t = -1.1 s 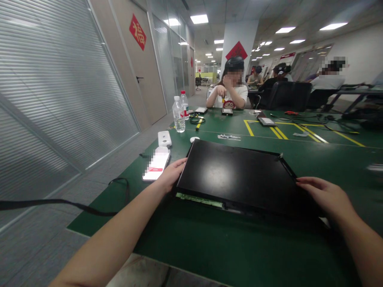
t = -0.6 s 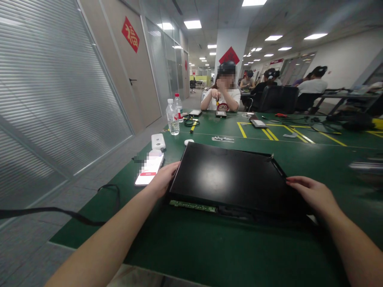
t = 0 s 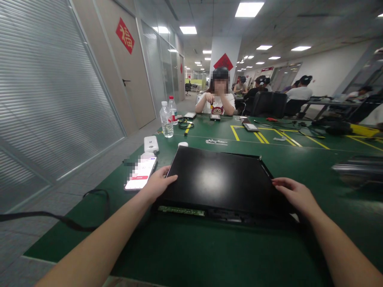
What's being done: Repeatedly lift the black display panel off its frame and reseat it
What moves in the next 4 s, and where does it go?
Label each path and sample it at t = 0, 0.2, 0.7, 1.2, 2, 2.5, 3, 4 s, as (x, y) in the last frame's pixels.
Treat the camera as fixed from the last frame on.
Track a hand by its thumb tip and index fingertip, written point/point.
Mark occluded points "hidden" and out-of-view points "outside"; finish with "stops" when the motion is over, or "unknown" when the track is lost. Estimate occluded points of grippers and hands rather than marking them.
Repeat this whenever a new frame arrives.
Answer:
black display panel: (219, 178) (219, 178) (223, 174) (227, 171) (250, 173) (300, 162) (304, 165) (303, 169)
left hand: (181, 176)/(177, 169) (184, 174)/(178, 167) (183, 172)/(179, 161) (179, 168)/(176, 158) (180, 166)/(182, 167) (180, 183)/(181, 175) (178, 185)/(181, 178) (179, 186)/(181, 178)
right hand: (275, 186)/(272, 183) (276, 185)/(272, 183) (278, 182)/(275, 181) (292, 176)/(283, 174) (317, 178)/(313, 183) (322, 178)/(313, 170) (321, 182)/(330, 176) (310, 185)/(320, 182)

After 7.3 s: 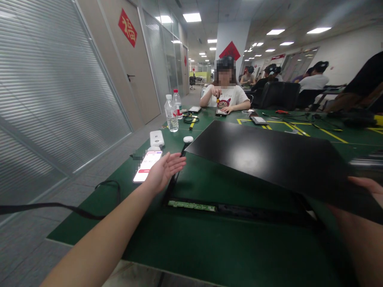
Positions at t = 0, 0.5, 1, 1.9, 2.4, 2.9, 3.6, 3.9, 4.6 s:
black display panel: (274, 159) (251, 164) (226, 164) (226, 166) (228, 168) stops
left hand: (172, 153)/(180, 155) (171, 154)/(177, 147) (164, 153)/(171, 144) (179, 162)/(183, 147) (181, 164)/(185, 150) (182, 166)/(187, 153) (183, 165)/(187, 155) (184, 161)/(186, 156) (182, 165)/(186, 155)
right hand: (336, 175)/(334, 171) (317, 179)/(322, 178) (294, 180)/(283, 171) (298, 176)/(300, 172) (297, 175)/(301, 175) (296, 176)/(299, 176) (291, 179)/(291, 180) stops

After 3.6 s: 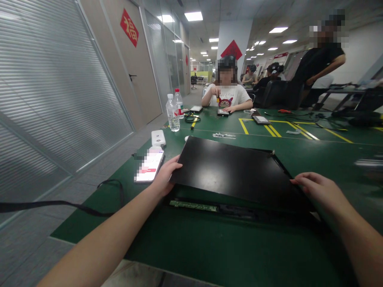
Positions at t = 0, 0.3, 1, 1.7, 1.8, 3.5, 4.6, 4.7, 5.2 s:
left hand: (185, 165)/(189, 155) (185, 160)/(188, 156) (183, 165)/(188, 155) (185, 165)/(188, 155) (185, 166)/(189, 155) (188, 175)/(184, 169) (187, 177)/(184, 167) (188, 182)/(188, 168) (186, 200)/(196, 185)
right hand: (295, 179)/(294, 181) (294, 179)/(294, 182) (293, 179)/(294, 183) (294, 179)/(294, 183) (294, 179)/(294, 182) (294, 179)/(295, 179) (293, 179)/(295, 182) (294, 179)/(294, 181) (283, 183)/(277, 175)

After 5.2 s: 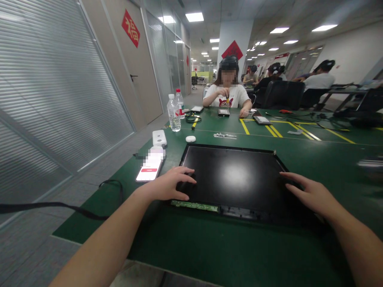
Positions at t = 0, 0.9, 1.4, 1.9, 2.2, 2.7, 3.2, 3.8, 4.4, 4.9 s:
black display panel: (236, 176) (236, 176) (236, 176) (236, 176) (234, 174) (234, 172) (231, 172) (231, 173) (232, 174) (234, 168)
left hand: (187, 200)/(197, 185) (185, 198)/(198, 190) (182, 172)/(181, 165) (178, 173)/(183, 172) (180, 165)/(187, 164) (181, 163)/(182, 157) (187, 166)/(180, 155) (187, 164)/(190, 160) (193, 169)/(188, 162) (192, 165)/(189, 157)
right hand: (285, 184)/(278, 175) (284, 186)/(278, 180) (295, 181)/(291, 178) (293, 183)/(290, 181) (293, 183)/(289, 182) (293, 184)/(288, 182) (297, 189)/(286, 180) (296, 191)/(285, 181) (295, 190)/(286, 181) (291, 178)/(290, 176)

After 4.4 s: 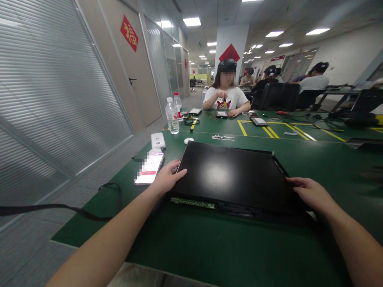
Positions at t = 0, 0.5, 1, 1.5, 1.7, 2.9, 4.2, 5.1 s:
black display panel: (230, 175) (231, 170) (242, 168) (252, 171) (261, 169) hidden (320, 166) (318, 167)
left hand: (191, 171)/(186, 164) (190, 167)/(187, 159) (187, 162)/(187, 155) (187, 162)/(187, 161) (185, 160)/(186, 161) (191, 180)/(192, 177) (189, 182)/(189, 177) (191, 182)/(193, 177)
right hand: (291, 189)/(283, 181) (288, 178)/(286, 176) (310, 171)/(300, 163) (314, 174)/(319, 175) (329, 178)/(334, 178) unknown

